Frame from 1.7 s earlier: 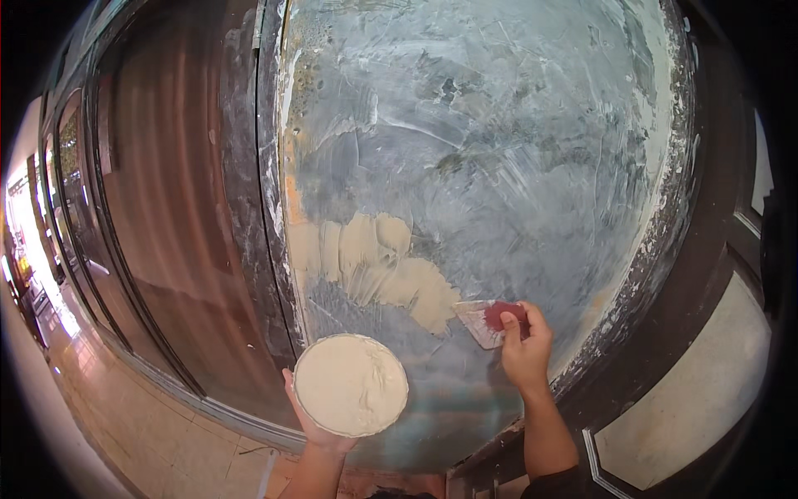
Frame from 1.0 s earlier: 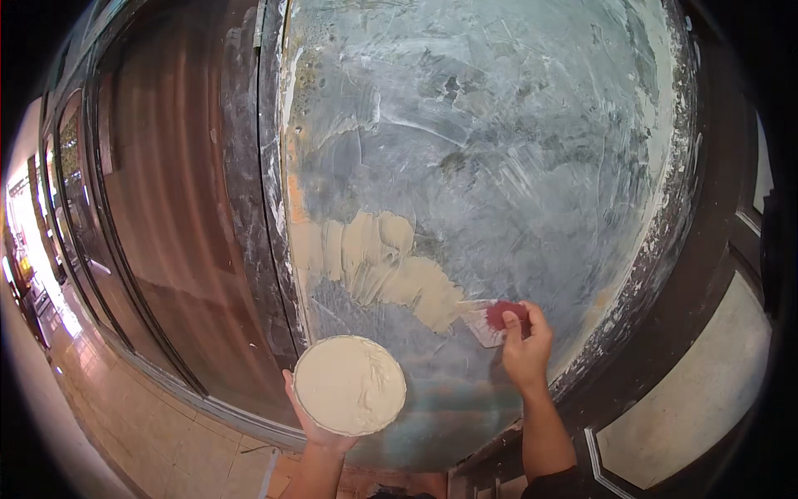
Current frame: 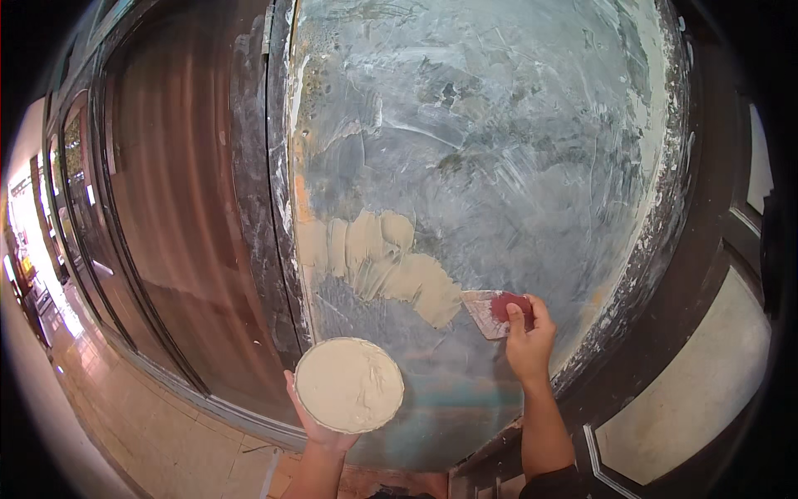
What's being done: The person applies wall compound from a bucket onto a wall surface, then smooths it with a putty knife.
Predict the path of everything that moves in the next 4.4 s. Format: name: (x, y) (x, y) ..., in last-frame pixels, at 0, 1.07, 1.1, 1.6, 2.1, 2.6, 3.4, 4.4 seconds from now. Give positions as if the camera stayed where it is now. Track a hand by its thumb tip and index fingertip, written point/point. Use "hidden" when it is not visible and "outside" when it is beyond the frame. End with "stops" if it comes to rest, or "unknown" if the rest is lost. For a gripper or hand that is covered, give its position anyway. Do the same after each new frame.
round tub of beige wall compound: (349, 385) (350, 394) (352, 395) (352, 392) (356, 398) (359, 401) (379, 397) (369, 387)
red putty knife: (496, 312) (508, 307) (505, 313) (437, 384) (437, 385) (452, 374) (449, 358) (503, 308)
left hand: (284, 374)/(335, 348) (284, 380)/(336, 355) (284, 380)/(338, 355) (283, 376)/(341, 350) (285, 383)/(342, 358) (288, 385)/(344, 361) (311, 380)/(365, 358) (302, 374)/(351, 351)
right hand: (506, 308)/(514, 300) (526, 297)/(527, 291) (520, 307)/(522, 298) (441, 417)/(431, 414) (441, 417)/(429, 411) (453, 407)/(445, 397) (447, 391)/(439, 381) (515, 303)/(522, 293)

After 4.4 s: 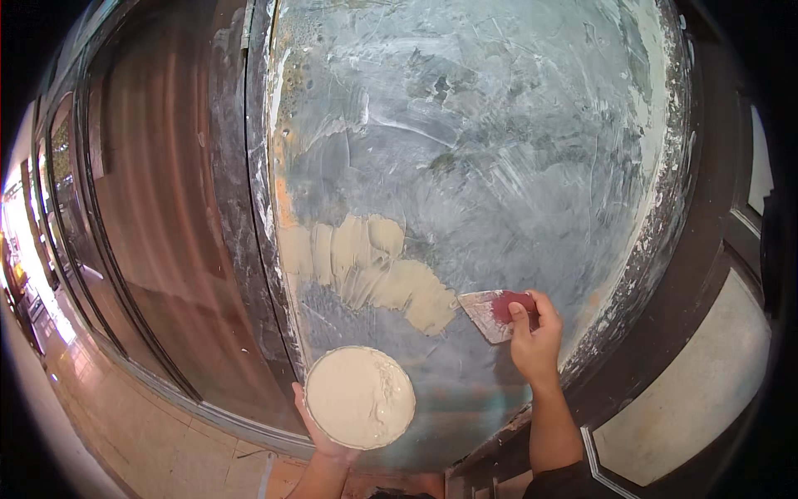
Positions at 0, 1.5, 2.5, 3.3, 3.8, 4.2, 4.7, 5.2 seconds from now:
round tub of beige wall compound: (359, 397) (357, 399) hidden (345, 419) (368, 425) (361, 428) (358, 432) (372, 453)
red putty knife: (496, 312) (496, 313) (479, 331) (498, 317) (449, 397) (436, 412) (430, 427) (433, 443)
right hand: (508, 307)/(515, 296) (508, 309)/(515, 301) (494, 323)/(500, 314) (505, 316)/(510, 307) (449, 377)/(441, 372) (437, 396)/(430, 390) (446, 442)/(432, 436) (442, 463)/(424, 460)

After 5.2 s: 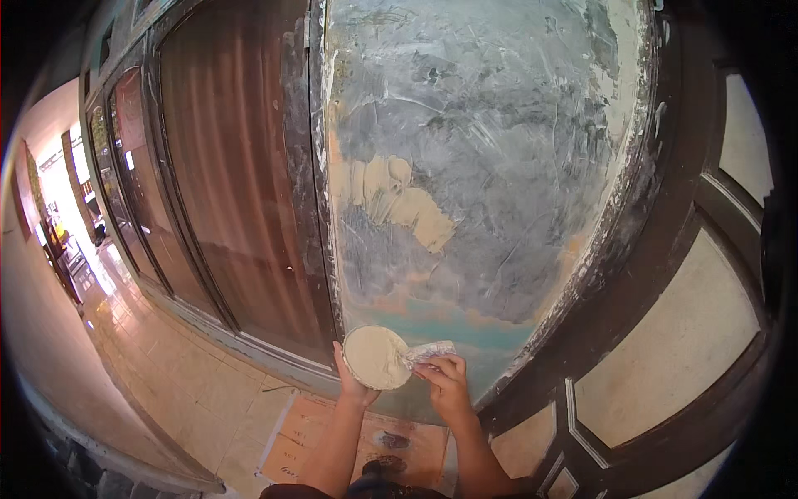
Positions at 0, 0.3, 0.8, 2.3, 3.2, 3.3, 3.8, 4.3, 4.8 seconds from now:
round tub of beige wall compound: (377, 358) (375, 353) (357, 339) hidden (344, 332) (345, 334) (363, 336) (363, 329) hidden
red putty knife: (428, 354) (425, 348) (404, 335) (396, 326) (385, 322) (384, 322) (401, 315) (456, 286) (415, 247)
left hand: (332, 341)/(374, 329) (331, 338)/(374, 327) (315, 321)/(358, 313) unknown
right hand: (433, 376)/(417, 367) (429, 371)/(413, 361) (404, 357)/(391, 349) (409, 337)/(405, 330) (382, 343)/(374, 331) (382, 342)/(374, 330) (414, 321)/(415, 315) (471, 278)/(477, 273) (426, 242)/(431, 229)

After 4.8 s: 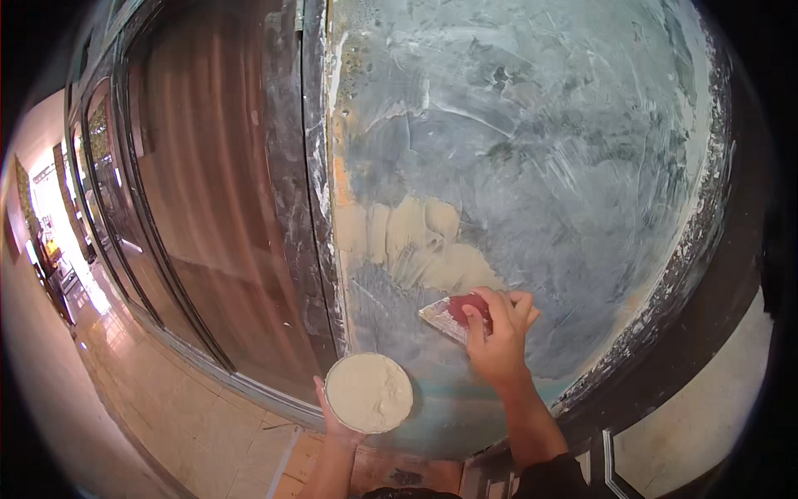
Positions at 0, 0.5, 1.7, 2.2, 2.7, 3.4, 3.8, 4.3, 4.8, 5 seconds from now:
round tub of beige wall compound: hidden hidden hidden hidden (319, 363) (324, 366) (323, 371) (325, 382) (342, 392) (352, 399)
red putty knife: (454, 316) (365, 263) (364, 257) (366, 251) (363, 263) (374, 262) (376, 269) (372, 280) (420, 351) (432, 356)
right hand: (468, 309)/(475, 293) (379, 257)/(373, 241) (380, 249)/(376, 231) (382, 245)/(380, 228) (379, 256)/(376, 240) (388, 256)/(392, 242) (388, 263)/(389, 250) (388, 271)/(388, 262) (431, 388)/(421, 398) (447, 392)/(439, 403)

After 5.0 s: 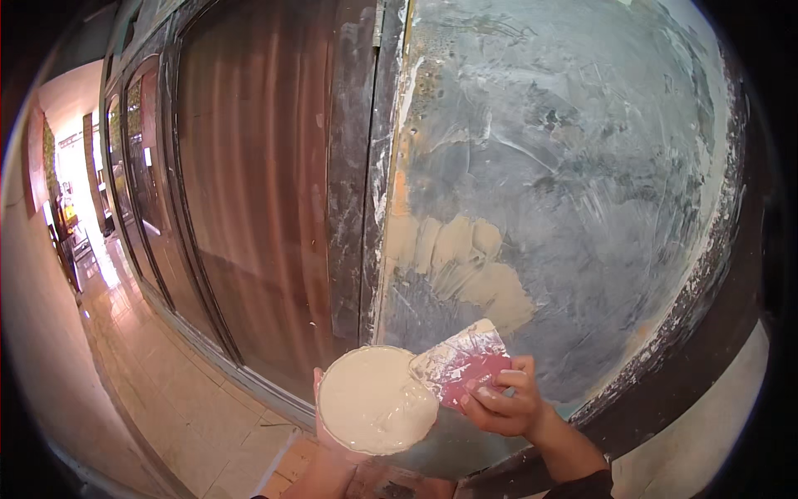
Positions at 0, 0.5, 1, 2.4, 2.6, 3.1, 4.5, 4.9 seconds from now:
round tub of beige wall compound: (378, 399) (381, 399) (389, 397) (386, 397) (387, 399) (395, 402) (404, 406) (413, 409)
red putty knife: (463, 363) (500, 358) (485, 378) (471, 375) (470, 376) (472, 374) (484, 358) (480, 356)
left hand: (313, 371)/(381, 358) (312, 371)/(372, 355) (316, 372)/(376, 354) (315, 373)/(372, 355) (316, 374)/(374, 356) (326, 376)/(387, 359) (333, 380)/(391, 365) (347, 383)/(405, 371)
right hand: (471, 399)/(465, 407) (506, 394)/(504, 399) (501, 392)/(500, 390) (477, 410)/(470, 416) (476, 412)/(469, 417) (474, 410)/(470, 414) (484, 392)/(480, 388) (477, 390)/(475, 385)

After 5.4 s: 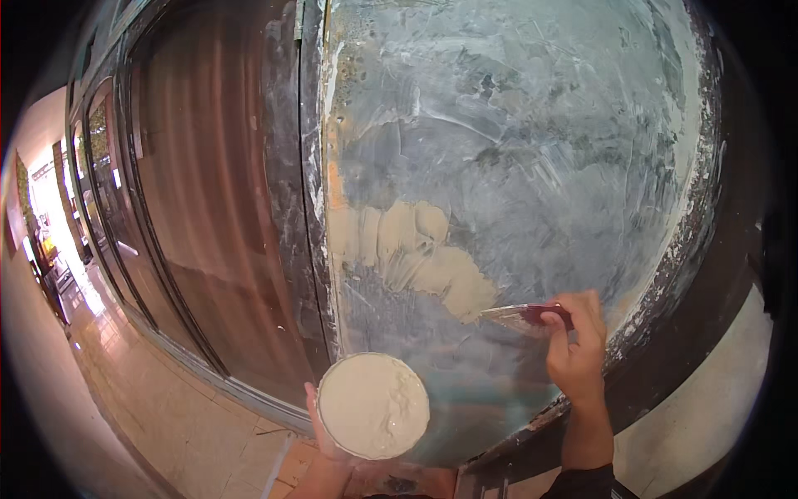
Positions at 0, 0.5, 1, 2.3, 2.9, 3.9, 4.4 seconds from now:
round tub of beige wall compound: (373, 405) (355, 399) (345, 397) (344, 399) stops
red putty knife: (526, 317) (516, 316) (526, 305) (531, 291) (522, 305) (532, 295) (541, 298)
left hand: (303, 384)/(360, 367) (286, 382)/(338, 361) (277, 382)/(326, 359) (278, 386)/(325, 362) (281, 386)/(330, 363) stops
right hand: (545, 316)/(548, 309) (530, 308)/(541, 295) (539, 294)/(549, 281) (542, 281)/(553, 268) (535, 293)/(545, 281) (545, 286)/(556, 277) (553, 287)/(564, 279)

